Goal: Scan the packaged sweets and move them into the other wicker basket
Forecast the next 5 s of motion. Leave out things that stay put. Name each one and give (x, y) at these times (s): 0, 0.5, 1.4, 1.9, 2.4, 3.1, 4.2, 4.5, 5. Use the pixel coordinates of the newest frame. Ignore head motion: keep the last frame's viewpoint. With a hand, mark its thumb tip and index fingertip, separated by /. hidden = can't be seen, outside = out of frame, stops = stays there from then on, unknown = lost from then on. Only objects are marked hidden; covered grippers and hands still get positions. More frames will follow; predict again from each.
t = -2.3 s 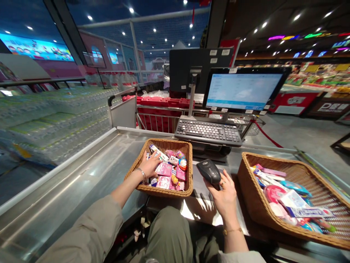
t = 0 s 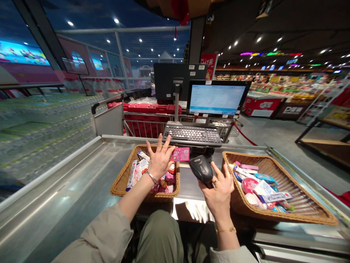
black handheld barcode scanner: (201, 169) (201, 170) (210, 170) (227, 170) (243, 172) (266, 178) (290, 187) (280, 184) (247, 174)
flat pink sweet packet: (181, 154) (181, 154) (187, 155) (198, 155) (210, 156) (226, 160) (250, 187) stops
left hand: (174, 160)/(176, 147) (174, 160)/(176, 147) (181, 162)/(182, 147) (193, 162)/(194, 147) (204, 161)/(207, 148) (217, 161)/(225, 150) (249, 172)/(249, 156) (233, 171)/(233, 153) (205, 169)/(203, 153)
right hand: (201, 179)/(203, 176) (200, 179)/(203, 177) (209, 179)/(212, 178) (223, 179)/(228, 173) (237, 180)/(245, 174) (257, 182)/(268, 180) (276, 188)/(284, 194) (268, 186)/(275, 190) (239, 179)/(249, 176)

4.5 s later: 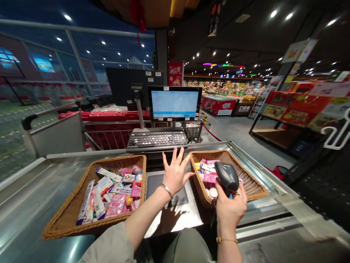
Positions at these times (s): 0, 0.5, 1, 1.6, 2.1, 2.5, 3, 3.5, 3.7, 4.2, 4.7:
black handheld barcode scanner: (227, 176) (202, 173) (176, 173) (156, 182) (154, 184) (153, 184) (154, 184) stops
flat pink sweet packet: (116, 205) (116, 205) (116, 205) (116, 205) (116, 205) (116, 205) (116, 205) (116, 205) (116, 205) (115, 201) (120, 195)
left hand: (193, 172)/(191, 155) (167, 176)/(164, 160) (144, 182)/(141, 167) (124, 192)/(123, 176) (113, 205)/(116, 184) (112, 211)/(113, 190) (113, 213)/(108, 206) (116, 207)/(110, 207) (117, 204)/(111, 207) (113, 193)/(110, 198) (120, 187)/(118, 184)
right hand: (218, 180)/(225, 182) (195, 180)/(205, 175) (171, 182)/(176, 176) (155, 192)/(158, 187) (151, 194)/(155, 189) (150, 194)/(154, 189) unknown

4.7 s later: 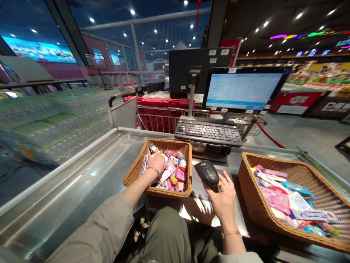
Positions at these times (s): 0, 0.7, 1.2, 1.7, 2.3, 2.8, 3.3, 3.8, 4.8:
black handheld barcode scanner: (207, 174) (207, 175) (209, 175) (210, 173) (218, 165) stops
flat pink sweet packet: (168, 172) (169, 170) (168, 167) (177, 157) (196, 152) stops
left hand: (167, 165)/(165, 161) (167, 181)/(166, 166) (164, 174)/(163, 164) (171, 164)/(171, 153) (188, 159)/(189, 145) (192, 157)/(195, 144) (192, 157)/(194, 144) stops
right hand: (205, 182)/(208, 178) (205, 183)/(208, 180) (207, 184)/(210, 180) (208, 182)/(211, 178) (215, 175)/(219, 172) (219, 174)/(222, 172) stops

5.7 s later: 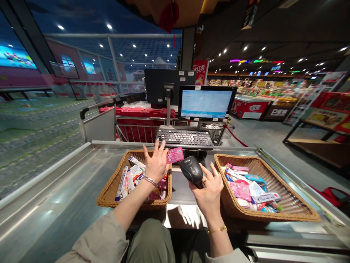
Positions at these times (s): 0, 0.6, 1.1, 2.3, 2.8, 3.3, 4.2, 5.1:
black handheld barcode scanner: (191, 170) (206, 169) (226, 170) (270, 180) (279, 184) (262, 178) (179, 170) (170, 174)
flat pink sweet packet: (175, 155) (184, 155) (198, 157) (230, 167) (238, 182) stops
left hand: (168, 162)/(169, 149) (179, 162)/(180, 149) (195, 164)/(195, 150) (224, 170)/(230, 157) (241, 170)/(241, 153) (219, 179)/(214, 162) (152, 182)/(149, 166) (154, 192)/(159, 179)
right hand: (192, 180)/(193, 176) (204, 178)/(207, 173) (224, 179)/(228, 172) (259, 183)/(268, 188) (268, 186)/(278, 190) (252, 183)/(258, 185) (179, 177)/(181, 175) (168, 182)/(171, 178)

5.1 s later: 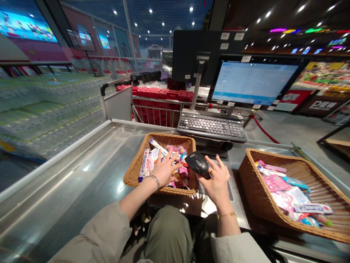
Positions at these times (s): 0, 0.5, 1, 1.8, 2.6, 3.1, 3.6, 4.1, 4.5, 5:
black handheld barcode scanner: (197, 164) (200, 164) (205, 164) (204, 165) (208, 166) (201, 168) (196, 170) stops
yellow-orange candy roll: hidden hidden (171, 174) (171, 174) (168, 170) (171, 158) (179, 154) stops
left hand: (177, 179)/(182, 167) (181, 181)/(181, 182) (171, 165)/(172, 165) (163, 167)/(171, 159) (162, 164)/(164, 164) (164, 153)/(166, 154) (171, 148)/(173, 148) stops
right hand: (196, 172)/(199, 169) (199, 172)/(201, 169) (204, 174)/(206, 171) (204, 174)/(205, 170) (207, 174)/(208, 172) (203, 177)/(203, 172) (201, 181)/(199, 177) (201, 181)/(198, 177) (201, 182)/(198, 176) (202, 180)/(201, 176)

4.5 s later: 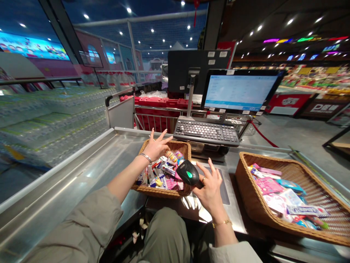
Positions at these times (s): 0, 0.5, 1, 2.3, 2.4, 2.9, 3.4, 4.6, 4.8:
black handheld barcode scanner: (188, 172) (190, 172) (203, 169) (292, 180) (303, 183) (335, 196) outside (291, 179) (271, 173)
yellow-orange candy roll: (172, 156) (172, 156) (182, 155) (232, 163) (235, 164) (252, 172) (283, 174) stops
left hand: (168, 151)/(169, 152) (169, 152)/(170, 152) (176, 150)/(179, 150) (231, 159)/(234, 157) (236, 160)/(238, 157) (255, 167)/(259, 165) (282, 165)/(303, 159) (230, 166)/(232, 157) (218, 165)/(220, 157)
right hand: (193, 183)/(190, 178) (194, 182)/(193, 177) (206, 180)/(207, 176) (282, 186)/(293, 183) (291, 188)/(304, 187) (315, 196)/(330, 203) (333, 205)/(347, 216) (280, 184)/(295, 183) (262, 180)/(272, 176)

